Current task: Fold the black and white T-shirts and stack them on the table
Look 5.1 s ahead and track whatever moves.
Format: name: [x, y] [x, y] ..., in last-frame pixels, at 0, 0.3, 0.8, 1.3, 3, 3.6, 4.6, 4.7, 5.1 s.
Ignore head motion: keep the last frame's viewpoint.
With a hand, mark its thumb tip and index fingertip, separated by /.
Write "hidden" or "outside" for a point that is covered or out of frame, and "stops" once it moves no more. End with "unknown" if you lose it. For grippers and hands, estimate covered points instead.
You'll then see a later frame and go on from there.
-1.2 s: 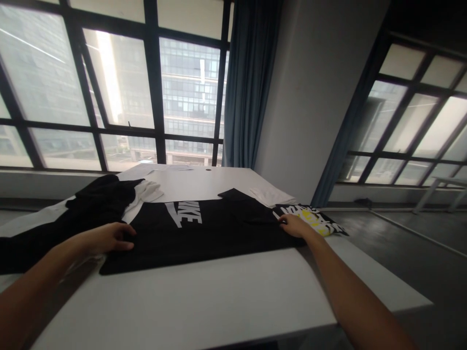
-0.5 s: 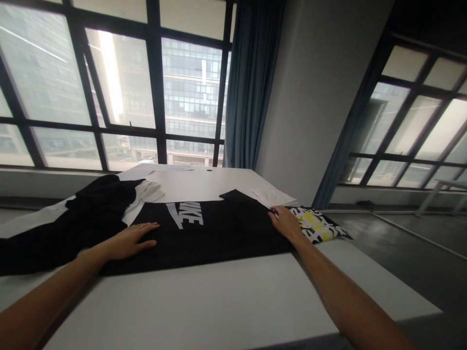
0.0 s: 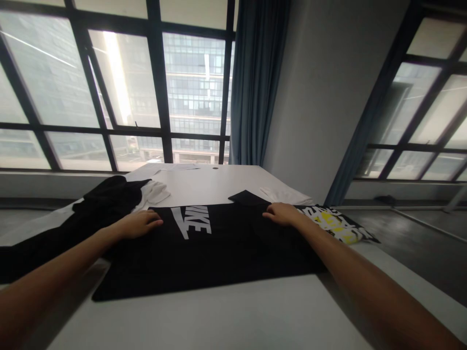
black T-shirt with white Nike logo: [215, 248] [216, 251] [215, 227] [213, 237] [222, 222] [230, 236] [215, 233] stops
left hand: [163, 224]/[161, 225] [165, 212]/[167, 207] [163, 200]/[163, 200] [154, 225]/[157, 224] [189, 256]/[197, 238] [198, 270]/[204, 260] [191, 238]/[189, 229] [190, 247]/[188, 228] [192, 244]/[190, 221]
right hand: [264, 217]/[267, 217] [249, 200]/[244, 193] [261, 191]/[258, 185] [281, 226]/[271, 222] [233, 219]/[228, 211] [274, 241]/[256, 230] [245, 227]/[243, 219] [245, 232]/[241, 222] [246, 234]/[238, 225]

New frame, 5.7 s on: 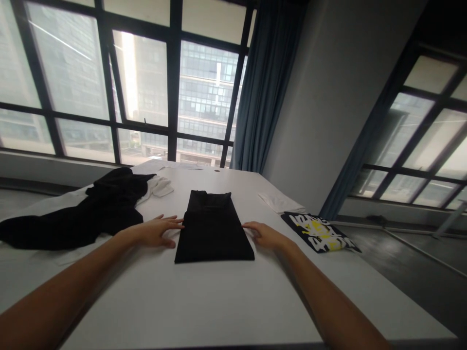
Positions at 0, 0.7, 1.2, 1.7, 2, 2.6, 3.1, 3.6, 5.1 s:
black T-shirt with white Nike logo: [213, 228] [214, 232] [215, 232] [213, 230] [213, 230] [215, 237] [227, 247] [229, 243] [321, 228]
left hand: [175, 244]/[186, 229] [188, 223]/[189, 227] [188, 232]/[193, 217] [213, 245]/[216, 231] [209, 242]/[205, 224] [189, 224]/[193, 218] [210, 257]/[214, 237] [216, 277]/[227, 250] [134, 204]/[126, 205]
right hand: [252, 239]/[239, 227] [246, 222]/[242, 222] [241, 232]/[236, 220] [218, 238]/[218, 225] [224, 234]/[227, 222] [236, 235]/[239, 224] [237, 226]/[238, 220] [238, 228]/[234, 221] [285, 223]/[290, 219]

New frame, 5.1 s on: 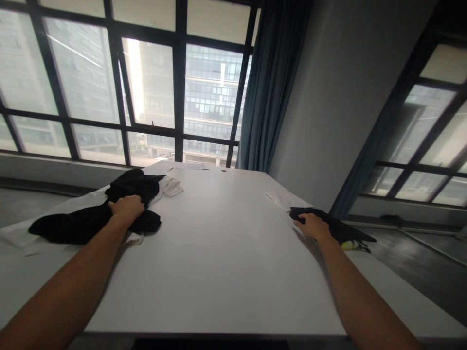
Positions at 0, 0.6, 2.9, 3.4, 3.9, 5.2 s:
black T-shirt with pink lettering: [106, 213] [188, 207] [208, 216] [232, 222] [229, 226] [230, 205]
left hand: [150, 203]/[142, 204] [194, 195]/[199, 190] [149, 211]/[143, 205] [159, 198]/[157, 200] [162, 199]/[160, 195] [161, 167]/[164, 176]
right hand: [295, 221]/[299, 217] [249, 230]/[248, 207] [252, 232]/[247, 215] [285, 229]/[292, 234] [275, 214]/[274, 207] unknown

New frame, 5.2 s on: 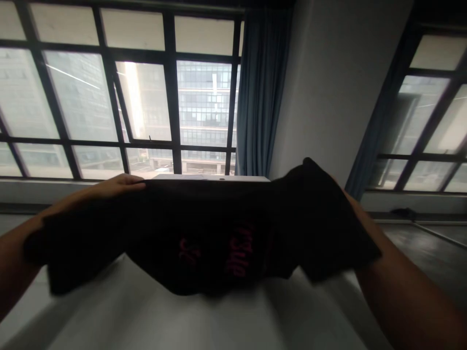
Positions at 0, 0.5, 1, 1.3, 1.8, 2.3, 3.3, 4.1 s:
black T-shirt with pink lettering: [215, 233] [219, 247] [215, 241] [214, 243] [221, 232] [218, 220] [209, 222] [211, 234]
left hand: [147, 192]/[153, 199] [169, 218]/[168, 213] [160, 188]/[155, 193] [185, 211]/[180, 207] [192, 204]/[189, 200] [174, 227]/[174, 218] [159, 241]/[160, 231] [126, 263]/[131, 258]

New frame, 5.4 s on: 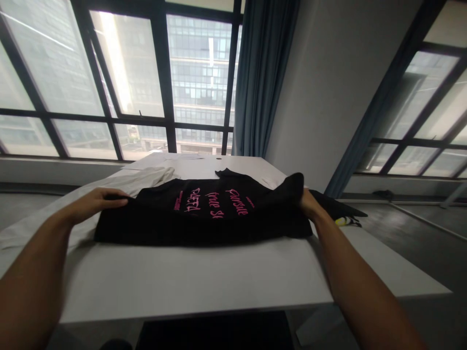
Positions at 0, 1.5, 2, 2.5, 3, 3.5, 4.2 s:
right hand: [284, 193]/[283, 198] [274, 207]/[275, 199] [272, 198]/[273, 191] [256, 207]/[258, 202] [245, 189]/[243, 189] [238, 174]/[239, 174] [247, 166]/[246, 162]

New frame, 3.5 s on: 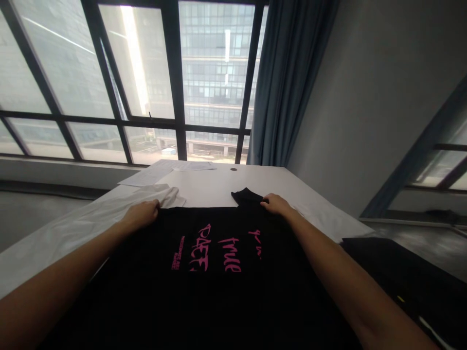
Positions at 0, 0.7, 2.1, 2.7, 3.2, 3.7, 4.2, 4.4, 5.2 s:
black T-shirt with pink lettering: [219, 267] [216, 267] [214, 286] [191, 262] [197, 262] [201, 271] [197, 281] [202, 289] outside
left hand: [157, 210]/[158, 209] [143, 205]/[147, 204] [156, 277]/[166, 252] [161, 279]/[160, 251] [175, 277]/[170, 255] [143, 280]/[150, 259] [134, 284]/[142, 260] [142, 297]/[151, 264] outside
right hand: [261, 203]/[262, 202] [277, 194]/[275, 187] [283, 270]/[293, 256] [246, 209]/[246, 202] [249, 203]/[252, 196] [259, 284]/[252, 287] [225, 332]/[212, 325] [259, 324]/[242, 318] outside

